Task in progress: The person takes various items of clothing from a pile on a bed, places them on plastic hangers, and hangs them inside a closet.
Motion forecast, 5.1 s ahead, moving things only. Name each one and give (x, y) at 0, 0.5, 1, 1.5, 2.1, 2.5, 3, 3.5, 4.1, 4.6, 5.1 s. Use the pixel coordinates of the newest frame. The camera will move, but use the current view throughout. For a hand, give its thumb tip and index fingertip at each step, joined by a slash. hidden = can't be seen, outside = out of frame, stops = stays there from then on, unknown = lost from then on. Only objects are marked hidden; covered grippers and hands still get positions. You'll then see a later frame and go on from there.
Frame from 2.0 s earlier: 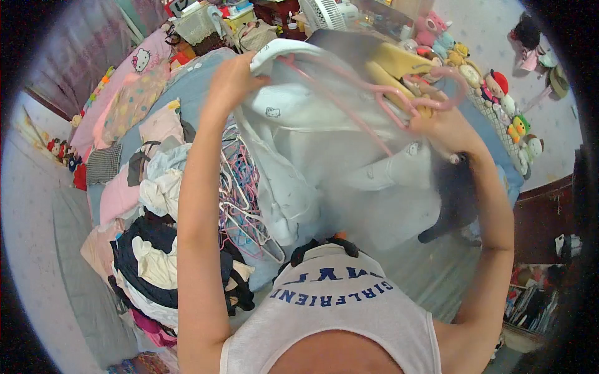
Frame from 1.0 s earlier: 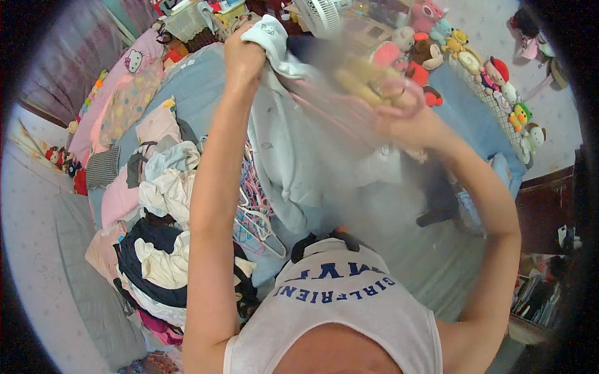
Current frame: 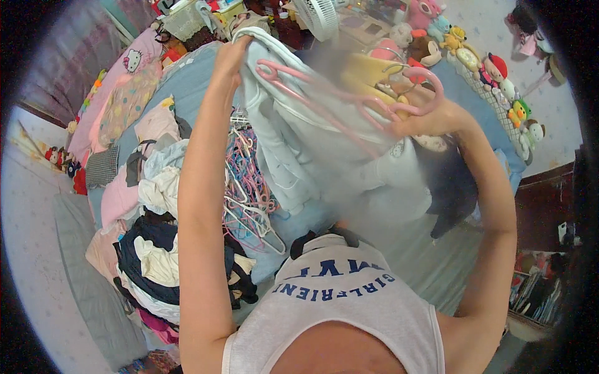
light blue printed top: (309, 136) (315, 143) (323, 119) (342, 132) (352, 158) (356, 168) (384, 230) (429, 305) (470, 361) outside outside
thick light pink hanger: (360, 101) (346, 114) (363, 96) (405, 118) (413, 130) (423, 159) (449, 262) (469, 350) outside outside hidden
navy jacket on yellow hanger: (374, 75) (354, 95) (372, 54) (401, 77) (391, 84) (419, 97) (472, 186) (498, 309) outside outside outside
left hand: (250, 35)/(256, 42) (293, 42)/(291, 45) (309, 101)/(297, 98) (367, 91)/(352, 63) (404, 142)/(389, 118) (414, 146)/(409, 111) (446, 252)/(460, 228) (470, 348)/(488, 335) outside outside outside
right hand: (395, 130)/(383, 83) (357, 133)/(340, 94) (374, 96)/(377, 61) (413, 117)/(418, 89) (419, 136)/(424, 116) (430, 173)/(447, 137) (447, 274)/(478, 252) (465, 360)/(486, 352) outside outside unknown

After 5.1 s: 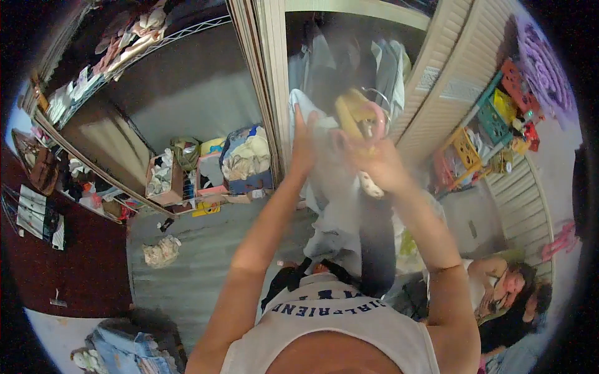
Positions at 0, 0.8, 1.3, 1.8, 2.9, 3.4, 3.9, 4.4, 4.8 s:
light blue printed top: (328, 178) (295, 89) (315, 84) (312, 83) (300, 91) (292, 89) (301, 125) stops
thick light pink hanger: (356, 138) (308, 48) (324, 39) hidden hidden hidden hidden hidden hidden
navy jacket on yellow hanger: (373, 201) (330, 101) (341, 96) (325, 78) (317, 79) (306, 76) (294, 74) stops
left hand: (313, 114)/(302, 103) (305, 58)/(301, 58) (321, 46)/(322, 47) (308, 14)/(299, 6) (283, 11)/(277, 8) (299, 17)/(285, 11) (342, 34)/(328, 31) (312, 56)/(301, 54) (334, 100)/(332, 94)
right hand: (348, 158)/(356, 121) (303, 56)/(307, 53) (315, 52)/(323, 49) (289, 11)/outside (298, 12)/(300, 4) (298, 21)/(300, 11) (320, 32)/(320, 28) (304, 55)/(300, 58) (330, 78)/(325, 78)

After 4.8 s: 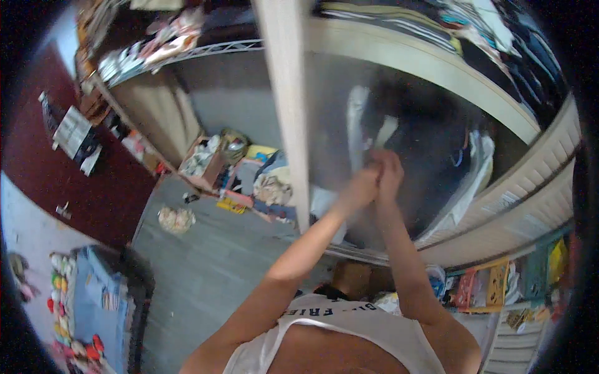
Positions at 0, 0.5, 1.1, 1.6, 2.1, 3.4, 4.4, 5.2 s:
left hand: (377, 181)/(380, 172) (187, 299)/(187, 292) (130, 358)/(131, 355) outside outside unknown
right hand: (385, 153)/(380, 149) (179, 283)/(178, 285) (122, 351)/(126, 355) outside outside outside unknown

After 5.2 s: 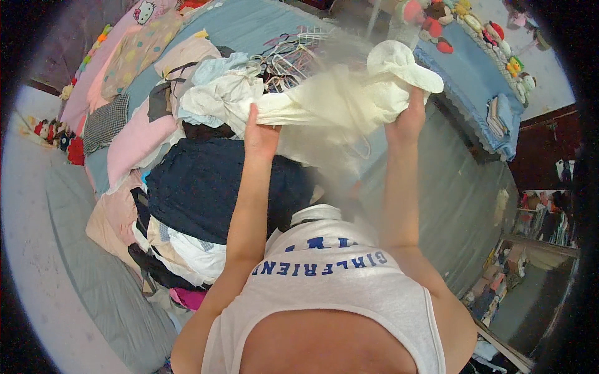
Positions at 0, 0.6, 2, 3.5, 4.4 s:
cream shirt: (342, 103) (361, 111) (357, 115) (358, 138) (324, 125)
left hand: (253, 103)/(268, 98) (348, 102)/(336, 71) (290, 35)/(300, 45) (347, 86)/(360, 74) (297, 41)/(310, 55)
right hand: (417, 82)/(405, 65) (405, 81)/(386, 65) (405, 87)/(392, 82) (375, 92)/(363, 78) (342, 102)/(337, 105)

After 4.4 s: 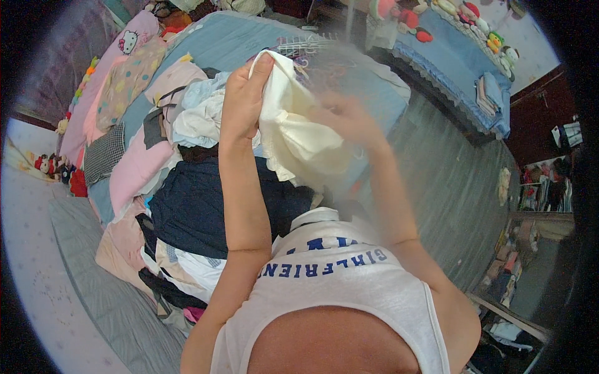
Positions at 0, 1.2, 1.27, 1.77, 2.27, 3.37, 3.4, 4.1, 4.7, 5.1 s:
cream shirt: (299, 131) (292, 139) (289, 148) (311, 166) (310, 158) (302, 165) (302, 165) (283, 151) (276, 153) (270, 155)
bright pink plastic hanger: hidden hidden hidden hidden hidden (269, 89) (256, 97) (245, 107) (235, 113) (227, 115)
white plastic hanger: hidden (342, 125) (342, 125) (318, 123) (320, 126) (320, 86) (320, 82) (322, 82) (312, 96) (312, 93)
left hand: (265, 57)/(280, 67) (290, 110)/(284, 103) (283, 123)/(277, 115) (297, 171)/(284, 180) (293, 156)/(278, 171) (287, 153)/(277, 163) (284, 151)/(272, 158) (234, 114)/(247, 112) (218, 128)/(227, 121) (207, 134)/(216, 125)
right hand: (319, 106)/(315, 110) (298, 141)/(304, 137) (299, 149)/(304, 147) (334, 140)/(339, 144) (343, 131)/(347, 131) (339, 91)/(348, 96) (342, 89)/(349, 95) (353, 86)/(358, 94) (334, 91)/(339, 98) (339, 92)/(344, 100)

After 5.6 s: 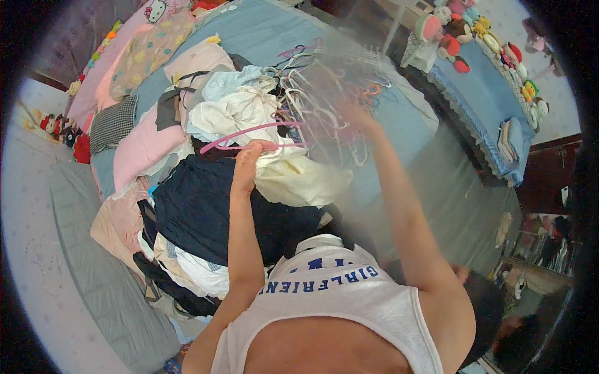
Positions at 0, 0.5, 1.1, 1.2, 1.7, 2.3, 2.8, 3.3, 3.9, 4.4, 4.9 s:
cream shirt: (295, 178) (294, 185) (293, 187) (290, 186) (282, 148) (299, 182) (296, 181) (283, 180) (283, 162) (280, 127) (305, 101)
bright pink plastic hanger: (257, 138) (255, 138) (267, 83) (321, 90) (371, 110) (329, 141) (313, 129) (266, 189) (263, 133) (259, 92) (290, 77)
white plastic hanger: (328, 126) (328, 152) stops
left hand: (260, 143)/(271, 144) (262, 152)/(271, 154) (266, 180)/(253, 172) (264, 159)/(262, 158) (262, 118)/(254, 106) (302, 133)/(307, 122) (296, 132)/(297, 130) (269, 159)/(267, 130) (248, 139)/(245, 136) (246, 87)/(229, 85) (271, 72)/(260, 65)
right hand: (334, 108)/(336, 112) (314, 125)/(311, 129) (329, 91)/(322, 97) (332, 97)/(324, 98) (350, 110)/(341, 109) (295, 163)/(294, 152) (327, 152)/(327, 152) (310, 151)/(310, 122) (354, 79)/(345, 78) (310, 86)/(310, 85) (336, 55)/(338, 61)

